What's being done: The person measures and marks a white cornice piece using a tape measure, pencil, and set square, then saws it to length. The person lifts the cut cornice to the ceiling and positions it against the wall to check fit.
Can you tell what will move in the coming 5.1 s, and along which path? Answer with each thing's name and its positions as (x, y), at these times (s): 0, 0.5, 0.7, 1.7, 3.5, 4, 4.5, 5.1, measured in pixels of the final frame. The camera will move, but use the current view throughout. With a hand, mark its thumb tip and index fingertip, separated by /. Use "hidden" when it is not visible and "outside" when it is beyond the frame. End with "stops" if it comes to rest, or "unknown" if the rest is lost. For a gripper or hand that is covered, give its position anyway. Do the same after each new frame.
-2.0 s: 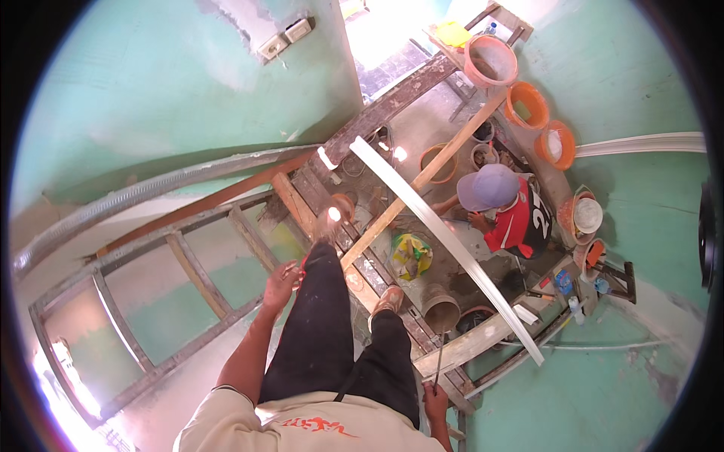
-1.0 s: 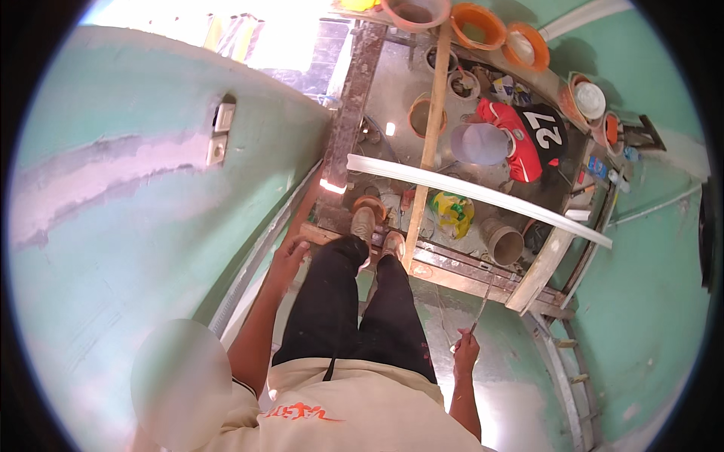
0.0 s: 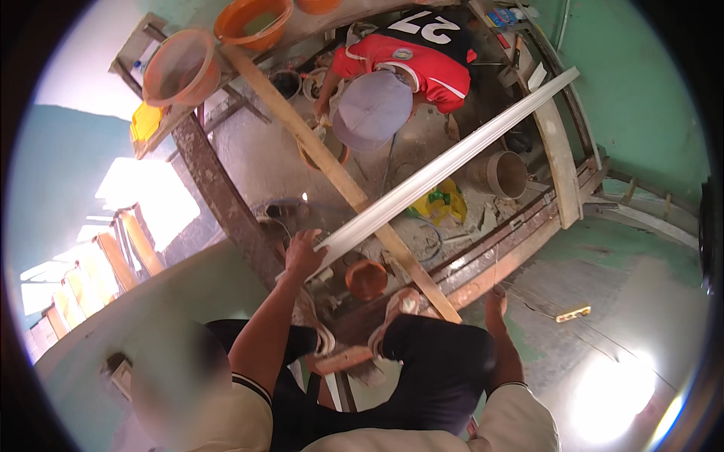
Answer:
white cornice strip: (441, 167) (438, 166) (439, 159) (457, 163) stops
orange and black tape measure: hidden hidden hidden hidden hidden hidden (417, 107) (400, 102)
wooden pencil: hidden hidden hidden hidden hidden (576, 304) (575, 280) (509, 225)
left hand: (327, 248)/(318, 230) (344, 218)/(340, 216) (334, 209)/(330, 205) (347, 155)/(345, 157) (374, 142)/(372, 132) (373, 145)/(370, 133) (408, 139)/(379, 112) (411, 111)/(402, 98)
right hand: (489, 288)/(493, 287) (487, 279)/(490, 281) (482, 275)/(489, 276) (493, 273)/(498, 275) unknown

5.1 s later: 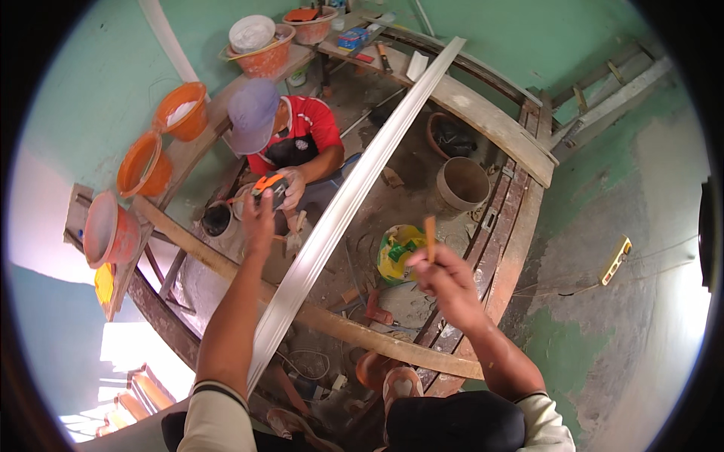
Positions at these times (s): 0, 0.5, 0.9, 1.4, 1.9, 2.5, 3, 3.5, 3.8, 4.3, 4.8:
orange and black tape measure: (269, 189) (282, 361) (284, 401) (246, 421) (283, 381) (230, 433) (258, 369) (247, 412) (249, 411) (253, 408) (255, 408)
wooden pencil: (430, 240) (287, 329) (310, 337) (518, 146) (318, 325) (456, 134) (391, 156) (419, 131) stops
left hand: (267, 190)/(263, 184) (277, 357)/(288, 330) (287, 398)/(296, 382) (261, 415)/(264, 417) (289, 371)/(292, 375) (243, 429)/(242, 432) (263, 355)/(266, 361) (252, 399)/(255, 403) (252, 399)/(255, 401) (257, 394)/(260, 397) (259, 394)/(260, 395)
right hand: (421, 266)/(410, 258) (281, 355)/(273, 338) (313, 371)/(315, 360) (494, 140)/(494, 147) (305, 342)/(316, 346) (439, 136)/(434, 142) (373, 167)/(373, 167) (403, 141)/(403, 143) (403, 141)/(404, 144) (405, 135)/(404, 138) (407, 134)/(405, 137)

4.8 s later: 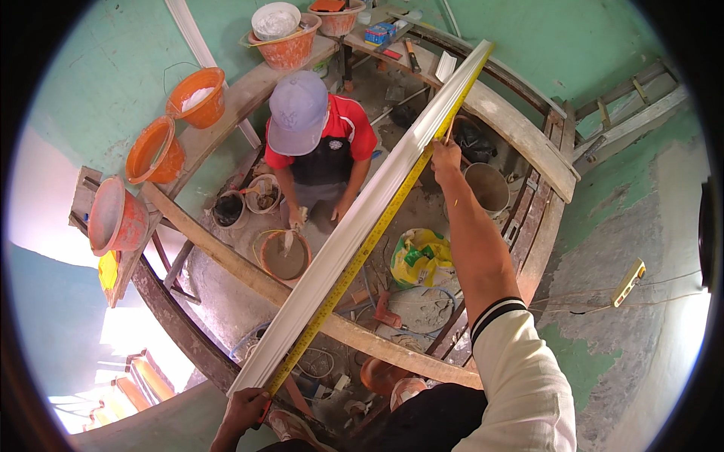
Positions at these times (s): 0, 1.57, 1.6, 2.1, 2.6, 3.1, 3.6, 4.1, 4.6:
orange and black tape measure: (261, 411) (263, 408) (263, 408) (265, 397) (273, 397) (250, 417) stops
wooden pencil: (448, 132) (429, 162) (430, 162) (396, 199) (355, 244) (311, 293) (265, 331) (259, 381) (258, 385)
left hand: (266, 397)/(266, 398) (268, 394)/(267, 391) (268, 394)/(266, 391) (271, 387)/(270, 398) (273, 389)/(273, 390) (254, 412)/(254, 411) (249, 414)/(254, 408) stops
right hand: (435, 138)/(433, 141) (414, 170)/(415, 170) (414, 170)/(415, 170) (415, 177)/(416, 186) (320, 263)/(320, 254) (324, 309)/(311, 292) (260, 360)/(276, 362) (252, 394)/(254, 393) (251, 399)/(254, 397)

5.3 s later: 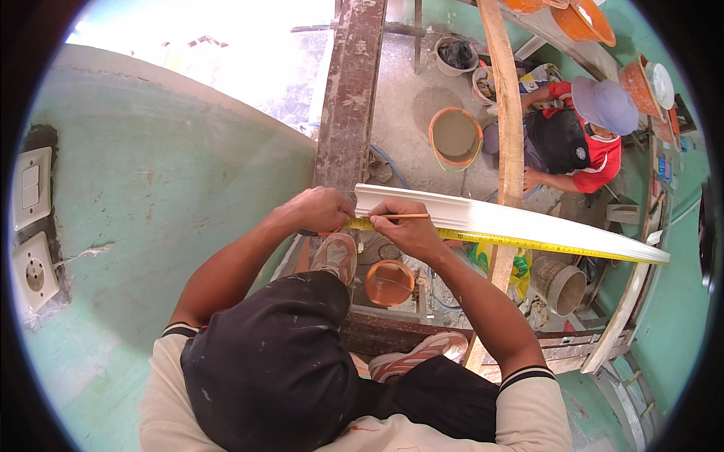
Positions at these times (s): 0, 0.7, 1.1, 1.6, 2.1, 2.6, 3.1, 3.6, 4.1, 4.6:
orange and black tape measure: (336, 220) (337, 220) (337, 220) (337, 219) (337, 219) (336, 219) (290, 222) (332, 204) (359, 198) (407, 181)
wooden pencil: (399, 216) (398, 216) (399, 216) (399, 215) (398, 214) (414, 208) (612, 280) (622, 298) (612, 309) (589, 272)
right hand: (375, 219)/(372, 217) (375, 220)/(373, 218) (375, 219)/(373, 218) (374, 219)/(373, 217) (374, 218)/(372, 216) (386, 208)/(382, 217) (607, 268)/(599, 279) (622, 276)/(619, 275) (612, 293)/(608, 289) (578, 256)/(574, 259)

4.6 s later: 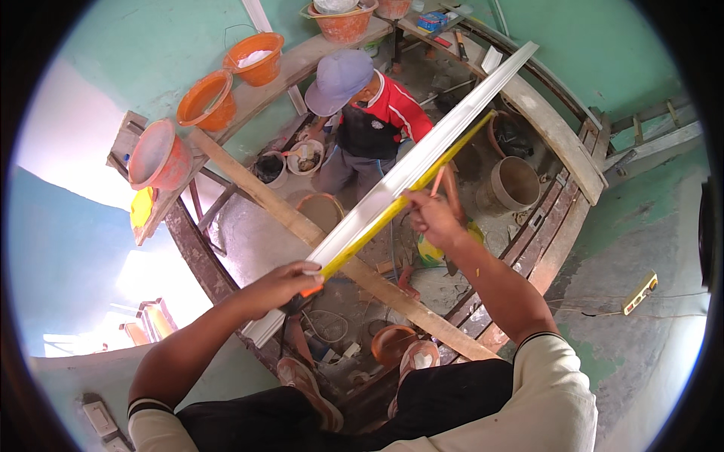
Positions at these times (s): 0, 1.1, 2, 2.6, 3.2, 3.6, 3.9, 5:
orange and black tape measure: (305, 288) (294, 182) (317, 176) (362, 188) stops
wooden pencil: (437, 183) (553, 254) (530, 290) (576, 297) hidden (613, 202) (555, 133) (534, 109)
hacksaw blade: hidden (519, 304) (511, 313) (559, 293) (669, 188) (595, 171) (555, 113) (532, 93)
left hand: (321, 279)/(318, 271) (316, 164)/(314, 174) (338, 176)/(310, 162) (312, 215)/(310, 201) (312, 226)/(316, 198) (302, 233)/(307, 207) (310, 192)/(304, 181) (435, 50)/(429, 48)
right hand: (408, 193)/(412, 197) (536, 264)/(538, 273) (516, 301)/(522, 306) (550, 300)/(552, 296) (673, 251)/(671, 245) (600, 213)/(601, 218) (557, 140)/(558, 140) (539, 111)/(539, 109)

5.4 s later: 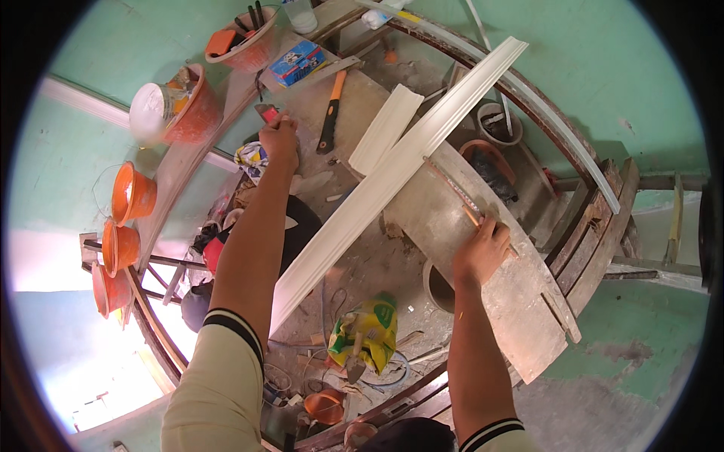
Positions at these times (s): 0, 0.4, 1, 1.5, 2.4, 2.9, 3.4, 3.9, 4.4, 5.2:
wooden pencil: (472, 217) (337, 300) (223, 359) (179, 378) (172, 401) (168, 416) (176, 432) (206, 438) (210, 441) (195, 412)
hacksaw blade: (464, 199) (320, 244) (146, 300) (169, 385) stops
steel set square with red handle: (271, 110) (94, 242) (132, 420) (173, 427) (174, 402) (152, 393) (162, 403) (192, 410) (195, 408) (201, 406)
left hand: (285, 116)/(286, 112) (100, 236)/(102, 220) (127, 437)/(122, 430) (168, 436)/(169, 431) (173, 414)/(173, 408) (169, 414)/(165, 406) (183, 425)/(174, 417) (196, 421)/(197, 417) (210, 431)/(216, 424) (213, 424)/(217, 419)
right hand: (483, 224)/(487, 216) (496, 215)/(505, 206) (196, 302)/(197, 279) (182, 384)/(180, 375) (155, 360)/(160, 358) (167, 415)/(161, 404) (178, 430)/(166, 415) (207, 433)/(197, 424) (210, 431)/(201, 424) (194, 411)/(192, 406)

